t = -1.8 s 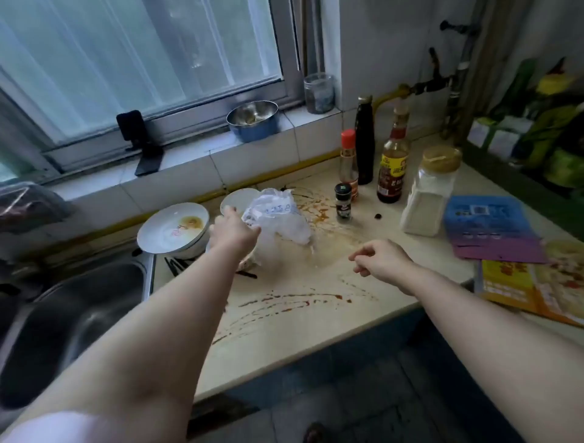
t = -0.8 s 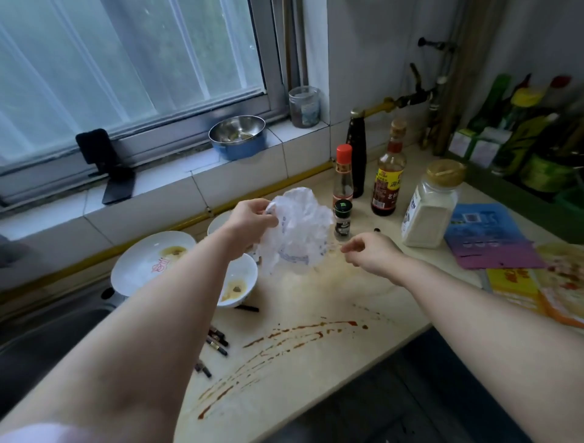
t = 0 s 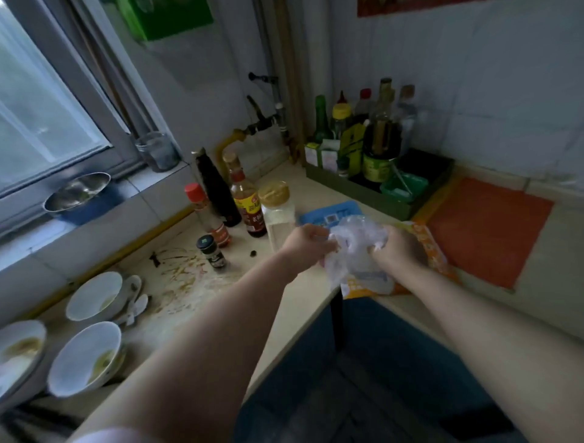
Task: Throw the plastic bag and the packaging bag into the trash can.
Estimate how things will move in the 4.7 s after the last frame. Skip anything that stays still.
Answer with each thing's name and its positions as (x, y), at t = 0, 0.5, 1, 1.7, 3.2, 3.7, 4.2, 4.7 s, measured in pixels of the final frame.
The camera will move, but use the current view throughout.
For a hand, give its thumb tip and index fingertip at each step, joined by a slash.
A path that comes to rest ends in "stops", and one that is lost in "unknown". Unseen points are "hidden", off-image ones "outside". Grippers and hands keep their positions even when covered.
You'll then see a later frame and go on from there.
crumpled white plastic bag: (356, 253) (406, 237) (416, 230) (432, 217) outside outside outside outside
blue and pink packaging bag: (330, 216) (344, 223) (346, 228) (339, 217) outside hidden hidden hidden
left hand: (333, 242)/(330, 238) (352, 251)/(343, 240) (350, 245)/(343, 249) (337, 227)/(338, 229) outside unknown
right hand: (373, 242)/(372, 232) (423, 245)/(430, 229) (426, 239)/(443, 220) (451, 236)/(466, 210) outside outside unknown

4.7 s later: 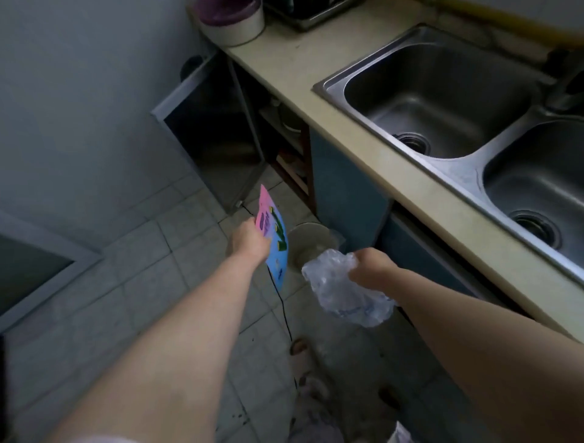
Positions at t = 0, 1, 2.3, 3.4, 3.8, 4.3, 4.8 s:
crumpled white plastic bag: (344, 289) (309, 249) (313, 255) stops
blue and pink packaging bag: (273, 237) (280, 226) (295, 256) stops
left hand: (266, 234)/(265, 228) (275, 230)/(276, 230) (274, 209)/(275, 213) outside unknown
right hand: (349, 266)/(351, 266) (312, 236)/(318, 244) (298, 215)/(293, 222) outside unknown

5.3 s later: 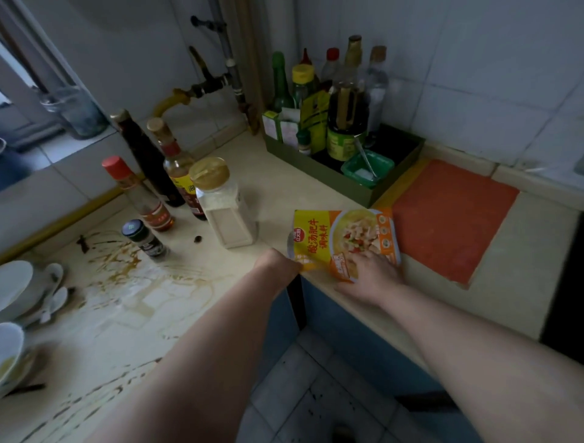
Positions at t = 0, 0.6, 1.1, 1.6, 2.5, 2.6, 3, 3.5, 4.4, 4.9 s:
yellow-orange seasoning packet: (344, 241) (297, 201) (171, 278) outside hidden hidden hidden outside outside outside
left hand: (304, 266)/(293, 267) (262, 193)/(273, 212) (88, 306)/(99, 301) outside unknown
right hand: (332, 284)/(347, 249) (336, 220)/(328, 220) (211, 265)/(210, 221) outside unknown

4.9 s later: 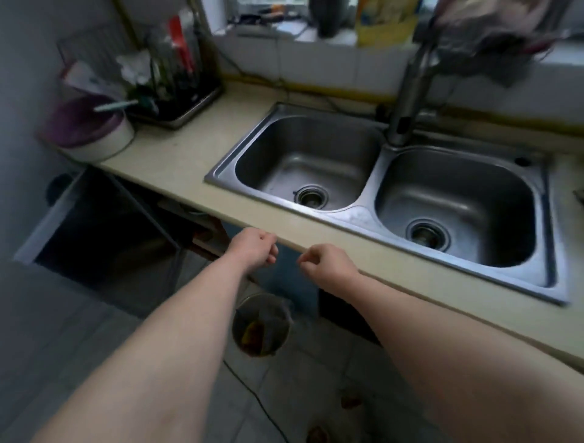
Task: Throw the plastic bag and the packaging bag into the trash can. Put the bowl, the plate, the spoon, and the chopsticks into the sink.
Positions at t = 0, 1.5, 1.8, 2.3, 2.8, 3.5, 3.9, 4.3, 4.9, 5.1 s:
left hand: (272, 234)/(275, 253) outside outside outside outside outside outside outside outside outside
right hand: (302, 263)/(296, 264) outside outside outside outside outside outside outside outside outside

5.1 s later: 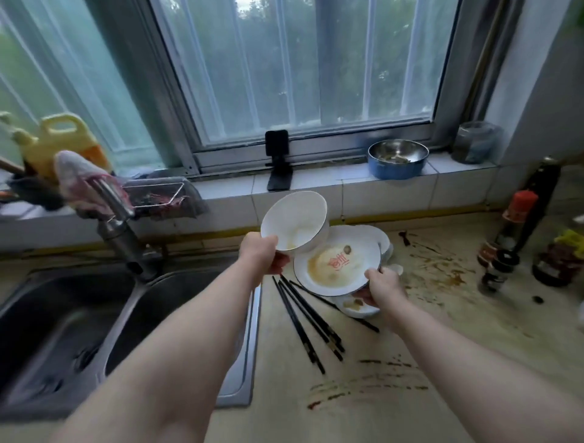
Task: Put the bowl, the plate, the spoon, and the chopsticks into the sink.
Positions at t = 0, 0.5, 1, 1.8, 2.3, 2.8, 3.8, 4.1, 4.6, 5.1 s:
white plate with red mark: (338, 261) (209, 317) (72, 336) (88, 351) (105, 356) (124, 358) (124, 358) (124, 358) hidden hidden
white bowl: (295, 222) (156, 303) outside outside (26, 340) (72, 348) (86, 346) stops
white bowl with sauce residue: (356, 304) (356, 304) (356, 304) (356, 304) (356, 304) (356, 304) (356, 304) (356, 304) (356, 304) (356, 290)
left hand: (271, 242)/(279, 242) (137, 323)/(151, 319) outside outside (2, 369)/(13, 365) (43, 371)/(53, 371) (27, 351)/(36, 353) (63, 338)/(67, 341) (180, 306)/(183, 311) (297, 285)/(301, 292)
right hand: (368, 273)/(360, 273) (237, 317)/(227, 317) (90, 352)/(86, 349) (86, 360)/(92, 357) (104, 360)/(110, 360) (104, 322)/(118, 320) (93, 319)/(93, 311) (123, 320)/(119, 321) (256, 323)/(243, 317) (395, 312)/(387, 303)

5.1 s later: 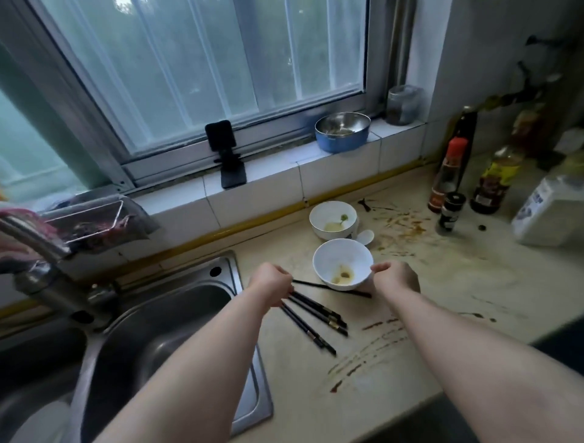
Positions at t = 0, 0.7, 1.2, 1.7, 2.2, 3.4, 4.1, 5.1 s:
white bowl with sauce residue: (343, 264) (329, 257) (304, 257) (323, 243) stops
white ceramic spoon: (364, 238) (364, 238) (364, 238) (364, 238) (364, 238) (386, 235) hidden (341, 219)
white ceramic spoon: hidden (356, 229) (356, 229) (356, 229) (361, 227) (392, 214) (372, 205) (342, 218)
left hand: (286, 277)/(292, 282) (302, 261)/(303, 270) (279, 249)/(280, 260) (292, 231)/(293, 238) (320, 217)/(323, 221) (361, 238)/(362, 237) (330, 225)/(323, 225) (301, 226)/(307, 231)
right hand: (385, 272)/(374, 267) (361, 257)/(355, 264) (364, 263)/(362, 256) (351, 246)/(353, 253) (371, 241)/(371, 239) (408, 226)/(406, 220) (390, 216)/(387, 210) (352, 220)/(351, 217)

